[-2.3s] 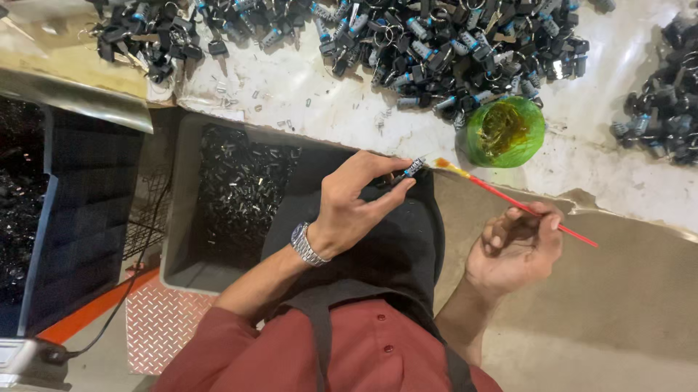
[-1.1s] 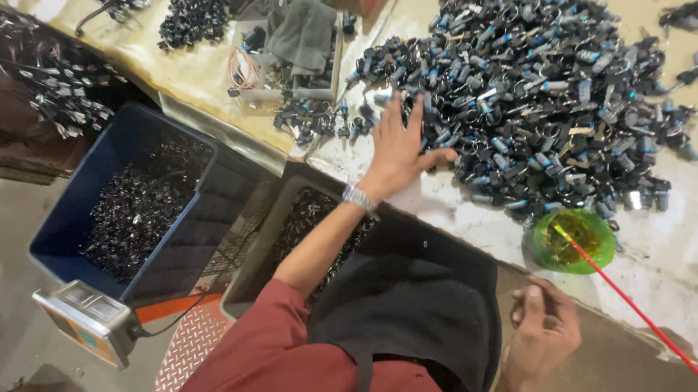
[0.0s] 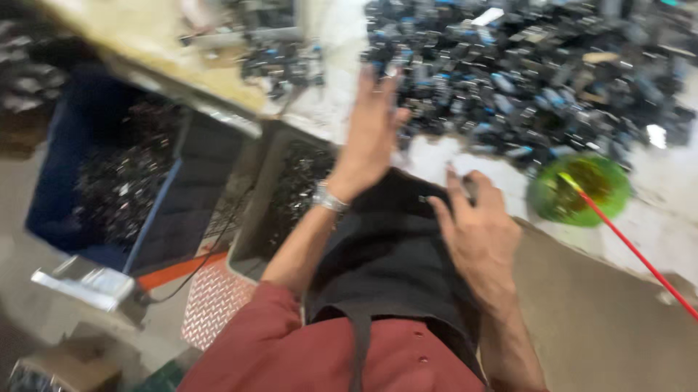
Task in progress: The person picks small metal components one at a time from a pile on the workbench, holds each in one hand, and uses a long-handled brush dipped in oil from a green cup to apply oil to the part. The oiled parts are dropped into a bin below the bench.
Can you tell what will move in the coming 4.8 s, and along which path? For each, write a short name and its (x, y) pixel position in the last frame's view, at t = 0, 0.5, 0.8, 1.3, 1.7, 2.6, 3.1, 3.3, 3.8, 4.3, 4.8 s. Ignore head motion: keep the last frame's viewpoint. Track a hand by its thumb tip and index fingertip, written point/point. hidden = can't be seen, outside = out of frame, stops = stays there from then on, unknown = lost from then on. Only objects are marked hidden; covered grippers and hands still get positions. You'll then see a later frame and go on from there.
red long-handled brush: (630, 246) (630, 246) (630, 246) (630, 246) (630, 246) (646, 263) (562, 264) (627, 276) (651, 270) stops
lock cylinder with key: hidden (375, 133) (375, 133) (406, 147) (464, 222) (458, 218) (463, 219) (456, 222) hidden hidden hidden
lock cylinder with key: hidden hidden hidden hidden (378, 143) (378, 143) (378, 143) (378, 143) (378, 143) (374, 167) (412, 191)
left hand: (397, 108)/(390, 67) (338, 59)/(322, 50) (338, 69)/(333, 55) (394, 159)/(389, 135) (445, 216)/(463, 217) (442, 214)/(461, 217) (448, 209)/(466, 220) (433, 213)/(451, 220) (371, 163)/(358, 149) (375, 166)/(372, 151) (406, 202)/(413, 190)
right hand: (435, 201)/(451, 171) (464, 185)/(466, 176) (464, 183)/(468, 178) (480, 188)/(482, 184) (474, 226)/(481, 223) (676, 286)/(656, 268) (602, 287)/(579, 275) (668, 316)/(640, 289) (500, 228)/(517, 231) (466, 209)/(470, 201) (490, 223)/(489, 212)

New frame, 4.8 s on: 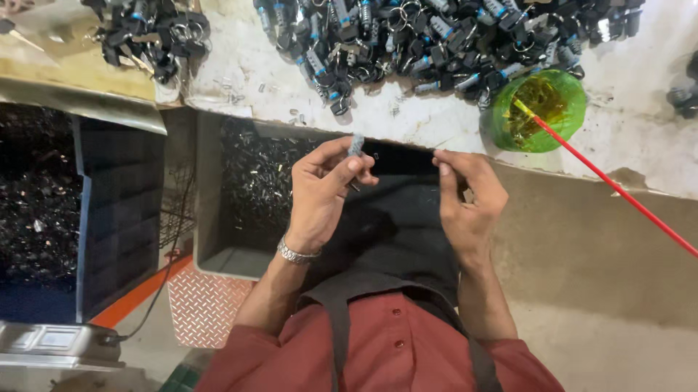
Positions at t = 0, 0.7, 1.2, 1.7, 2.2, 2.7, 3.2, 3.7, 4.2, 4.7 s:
red long-handled brush: (606, 180) (606, 180) (606, 180) (606, 180) (606, 180) (570, 180) (537, 188) (603, 182) stops
lock cylinder with key: (356, 148) (379, 153) (416, 181) (420, 183) (414, 181) (422, 161) (422, 161) (350, 154) hidden hidden
left hand: (352, 162)/(357, 146) (375, 168)/(377, 139) (411, 195)/(410, 173) (412, 197)/(412, 177) (412, 195)/(410, 168) (417, 177)/(414, 151) (419, 175)/(414, 150) (352, 166)/(345, 148) (353, 117)/(348, 99) (350, 136)/(351, 104)
right hand: (444, 162)/(441, 152) (423, 169)/(413, 155) (427, 182)/(434, 176) (430, 186)/(438, 180) (565, 176)/(562, 167) (614, 196)/(582, 184) (571, 202)/(550, 191) (626, 200)/(595, 181) (468, 172)/(473, 168) (400, 136)/(411, 110)

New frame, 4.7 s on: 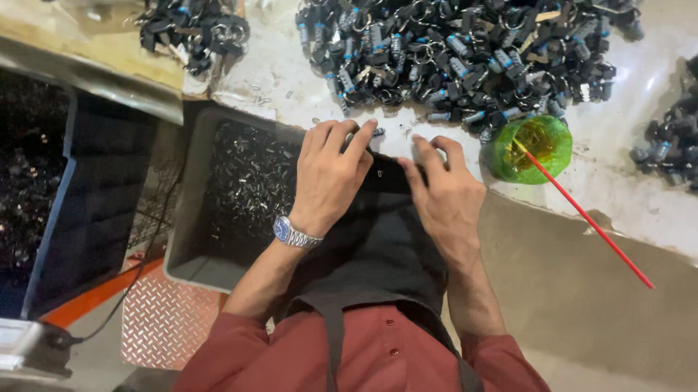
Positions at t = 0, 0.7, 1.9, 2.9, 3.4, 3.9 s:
lock cylinder with key: (373, 133) (425, 187) (430, 186) hidden hidden hidden
left hand: (361, 155)/(369, 125) (411, 202)/(411, 188) (417, 197)/(418, 181) (331, 169)/(340, 153) (330, 102)/(329, 82) (344, 148)/(337, 130)
right hand: (407, 160)/(420, 138) (437, 192)/(445, 186) (608, 244)/(581, 227) (559, 206)/(565, 200) (407, 180)/(419, 151) (386, 175)/(400, 136)

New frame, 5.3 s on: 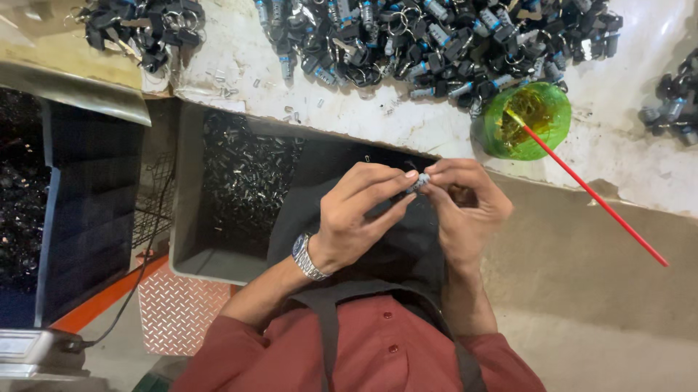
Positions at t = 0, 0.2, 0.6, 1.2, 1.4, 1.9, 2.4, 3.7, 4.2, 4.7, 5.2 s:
red long-handled brush: (587, 187) (587, 187) (587, 187) (587, 187) (587, 187) (587, 187) (587, 187) (513, 212) (568, 204) (580, 189) (580, 189)
lock cylinder with key: (420, 181) (419, 186) (364, 146) (372, 152) (394, 167) (404, 173) (412, 173) (410, 165) (405, 170) hidden hidden
left hand: (411, 198)/(411, 176) (412, 198)/(413, 174) (364, 161)/(361, 133) (374, 167)/(368, 139) (391, 180)/(386, 155) (397, 186)/(395, 167) (400, 190)/(404, 172) (408, 181)/(403, 153) (393, 181)/(387, 159) (350, 99)/(342, 68) (306, 100)/(314, 67)
right hand: (428, 182)/(438, 181) (456, 180)/(466, 180) (405, 160)/(421, 129) (415, 141)/(418, 131) (409, 167)/(410, 157) (415, 178)/(418, 173) (417, 184)/(424, 183) (538, 222)/(528, 208) (592, 217)/(577, 199) (489, 177)/(503, 183) (378, 158)/(390, 121)

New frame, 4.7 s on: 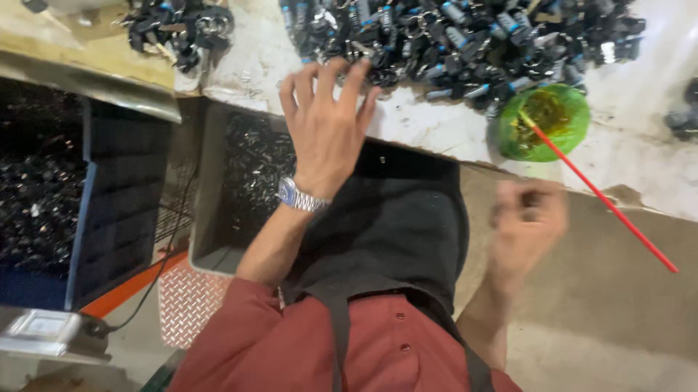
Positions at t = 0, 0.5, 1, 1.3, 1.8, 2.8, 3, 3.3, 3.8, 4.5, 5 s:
red long-handled brush: (598, 192) (598, 192) (598, 192) (598, 192) (598, 192) (576, 219) (604, 194) (601, 184) stops
lock cylinder with key: hidden hidden (380, 151) (421, 179) (422, 183) (414, 171) (340, 153) hidden hidden hidden hidden
lock cylinder with key: hidden hidden hidden hidden hidden hidden hidden hidden hidden (371, 121) (385, 133)
left hand: (369, 102)/(362, 71) (327, 102)/(336, 71) (377, 160)/(379, 146) (414, 191)/(416, 176) (418, 195)/(417, 174) (404, 180)/(408, 165) (343, 166)/(342, 145) (385, 71)/(369, 37) (375, 16)/outside (374, 140)/(377, 113) (399, 150)/(394, 126)
right hand: (506, 181)/(521, 187) (395, 160)/(407, 123) (433, 173)/(435, 166) (435, 178)/(442, 173) (485, 176)/(492, 181) (611, 236)/(599, 221) (611, 208)/(607, 197) (527, 184)/(531, 187) (396, 162)/(409, 128) (432, 127)/(435, 116) unknown

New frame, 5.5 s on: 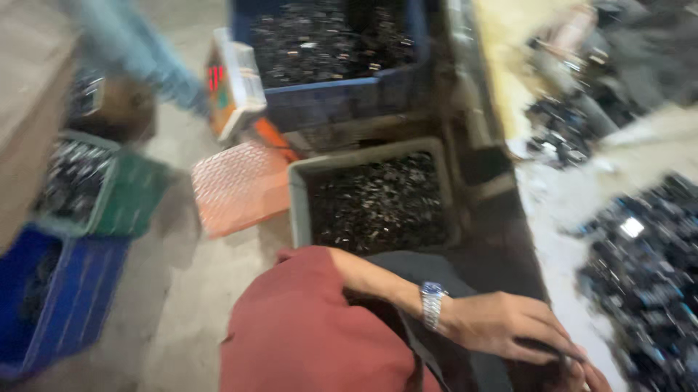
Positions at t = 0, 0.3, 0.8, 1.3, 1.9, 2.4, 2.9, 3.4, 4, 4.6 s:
lock cylinder with key: (567, 357) (562, 380) outside outside outside outside hidden hidden hidden hidden
lock cylinder with key: hidden hidden hidden hidden hidden hidden hidden (603, 295) (589, 339) outside
left hand: (547, 364)/(572, 356) (545, 384)/(578, 374) outside outside outside outside (560, 304)/(606, 305) (592, 298)/(607, 285) (567, 340)/(584, 335) outside/(590, 386)

